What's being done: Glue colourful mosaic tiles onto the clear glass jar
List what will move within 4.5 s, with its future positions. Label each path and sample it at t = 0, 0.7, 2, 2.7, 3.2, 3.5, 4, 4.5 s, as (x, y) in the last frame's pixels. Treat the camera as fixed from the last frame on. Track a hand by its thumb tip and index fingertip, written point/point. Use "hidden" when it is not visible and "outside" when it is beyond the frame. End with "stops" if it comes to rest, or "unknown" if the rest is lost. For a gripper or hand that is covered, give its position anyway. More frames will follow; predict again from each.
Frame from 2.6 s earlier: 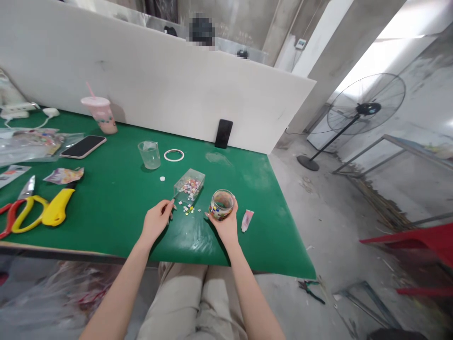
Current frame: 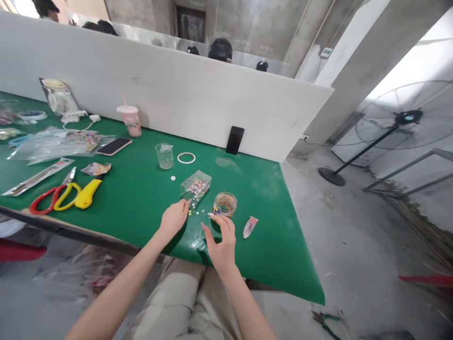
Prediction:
small white mosaic tile: hidden (194, 208) (203, 221) (202, 220) (202, 229) (206, 232) (206, 231) (213, 235)
left hand: (191, 202)/(187, 212) (197, 206)/(190, 222) (206, 214)/(205, 224) (204, 215)/(204, 228) (199, 216)/(201, 237) (203, 220)/(207, 240) (206, 218)/(206, 240) (214, 222)/(213, 244)
right hand: (207, 227)/(211, 217) (197, 230)/(200, 215) (205, 232)/(201, 216) (203, 239)/(205, 220) (252, 227)/(257, 241) (241, 223)/(250, 237) (245, 223)/(240, 232) (236, 225)/(235, 239)

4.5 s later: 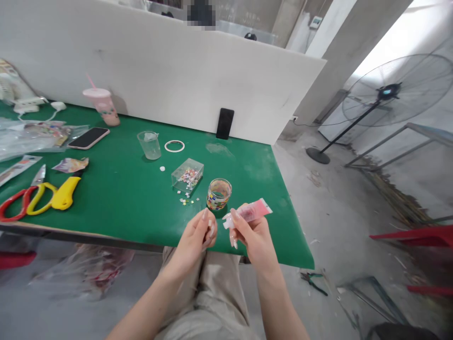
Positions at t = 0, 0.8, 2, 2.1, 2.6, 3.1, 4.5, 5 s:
glass jar with mosaic tiles: (219, 195) (219, 195) (219, 195) (219, 195) (219, 195) (219, 195) (219, 195) (228, 199)
pink glue tube: (248, 213) (249, 224) (254, 235) (254, 236) (257, 238) (255, 239) (247, 202) hidden
small white mosaic tile: (210, 223) (218, 229) (218, 229) (217, 230) (218, 230) (216, 230) (201, 226) hidden
left hand: (209, 210)/(210, 232) (214, 214)/(220, 236) (215, 213)/(220, 239) (214, 213)/(219, 239) (213, 213)/(219, 241) (216, 214)/(216, 243) (196, 213)/(201, 236) (204, 211)/(197, 226)
right hand: (232, 211)/(232, 225) (234, 215)/(237, 227) (231, 224)/(227, 233) (230, 225)/(227, 234) (231, 225)/(230, 236) (226, 227)/(226, 245) (213, 207)/(237, 180) (243, 191)/(227, 187)

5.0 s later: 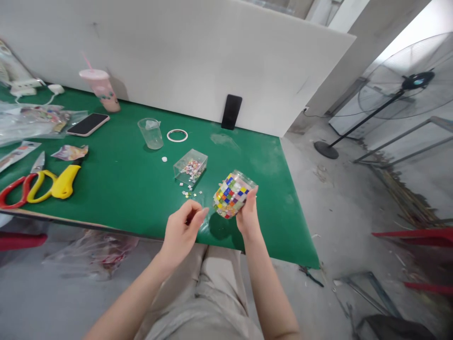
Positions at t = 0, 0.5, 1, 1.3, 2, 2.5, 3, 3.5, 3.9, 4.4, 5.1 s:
glass jar with mosaic tiles: (233, 195) (245, 204) (245, 208) (243, 208) (242, 210) (243, 211) (241, 211) (239, 212) (242, 213) (244, 217) (242, 220)
left hand: (207, 208)/(199, 223) (227, 224)/(215, 229) (234, 228)/(216, 235) (232, 224)/(216, 235) (220, 214)/(215, 233) (220, 214)/(215, 231) (219, 214)/(215, 231) (216, 210)/(204, 233) (223, 221)/(215, 194) (236, 227)/(224, 196) (235, 232)/(226, 204)
right hand: (249, 186)/(232, 181) (276, 191)/(239, 186) (275, 193)/(238, 188) (272, 192)/(236, 191) (267, 193)/(234, 192) (268, 194)/(237, 192) stops

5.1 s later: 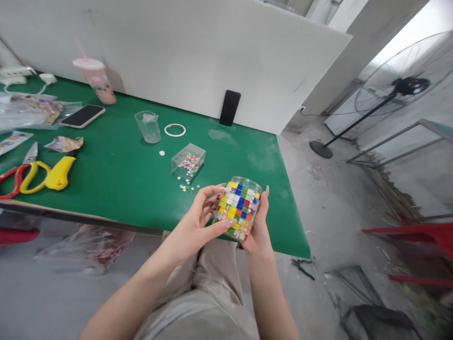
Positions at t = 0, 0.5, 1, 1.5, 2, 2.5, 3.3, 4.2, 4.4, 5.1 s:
glass jar with mosaic tiles: (239, 208) (239, 209) (238, 208) (241, 210) (241, 210) (242, 210) (242, 212) (251, 208) stops
left hand: (231, 220)/(223, 194) (223, 204)/(223, 192) (237, 237)/(223, 183) (234, 235)/(225, 184) (233, 234)/(226, 186) (234, 236)/(229, 188) (236, 239)/(232, 191) (213, 209)/(217, 186) (222, 212)/(222, 189) unknown
right hand: (265, 188)/(231, 186) (265, 189)/(233, 187) (266, 189)/(236, 187) (268, 190)/(235, 187) (268, 191)/(234, 188) (269, 189)/(235, 187) (271, 191)/(236, 187) (289, 195)/(242, 187) (287, 198)/(242, 188) (285, 196)/(239, 187)

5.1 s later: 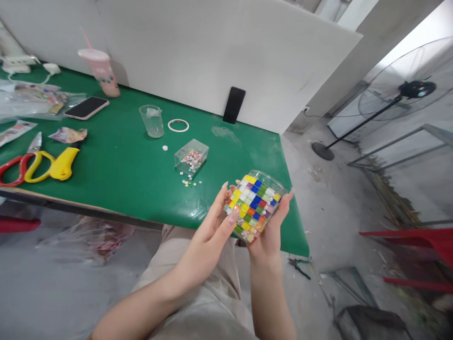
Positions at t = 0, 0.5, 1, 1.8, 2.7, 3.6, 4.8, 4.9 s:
glass jar with mosaic tiles: (254, 206) (255, 206) (252, 202) (229, 187) stops
pink glue tube: hidden hidden hidden (250, 189) (245, 194) (261, 199) stops
right hand: (289, 193)/(244, 183) (289, 194)/(247, 183) (285, 195)/(250, 184) (220, 192)/(237, 176) (241, 188)/(245, 199) (259, 192)/(256, 201) stops

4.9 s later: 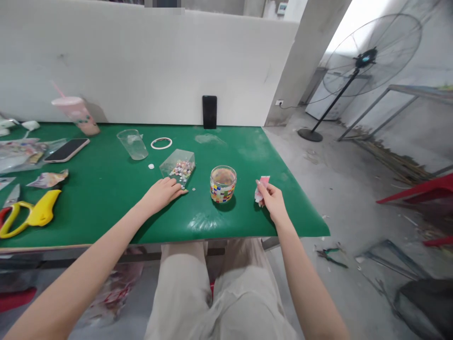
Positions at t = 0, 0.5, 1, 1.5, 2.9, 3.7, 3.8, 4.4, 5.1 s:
pink glue tube: (261, 189) (264, 192) (223, 206) (221, 210) (248, 199) (263, 198) (259, 199) (251, 202) (242, 200)
small yellow-orange mosaic tile: hidden (173, 186) (208, 210) hidden (205, 210) (215, 205) (214, 205) (219, 205) (218, 205)
left hand: (185, 192)/(177, 196) (171, 177)/(170, 195) (209, 198)/(204, 218) (219, 213)/(209, 229) (208, 198)/(208, 214) (215, 193)/(220, 207) stops
right hand: (257, 182)/(259, 194) (260, 189)/(257, 198) (208, 214)/(214, 207) (210, 218)/(215, 213) (247, 194)/(238, 195) (258, 195)/(240, 197) (257, 194)/(238, 196) (255, 190)/(232, 193) (227, 197)/(227, 204)

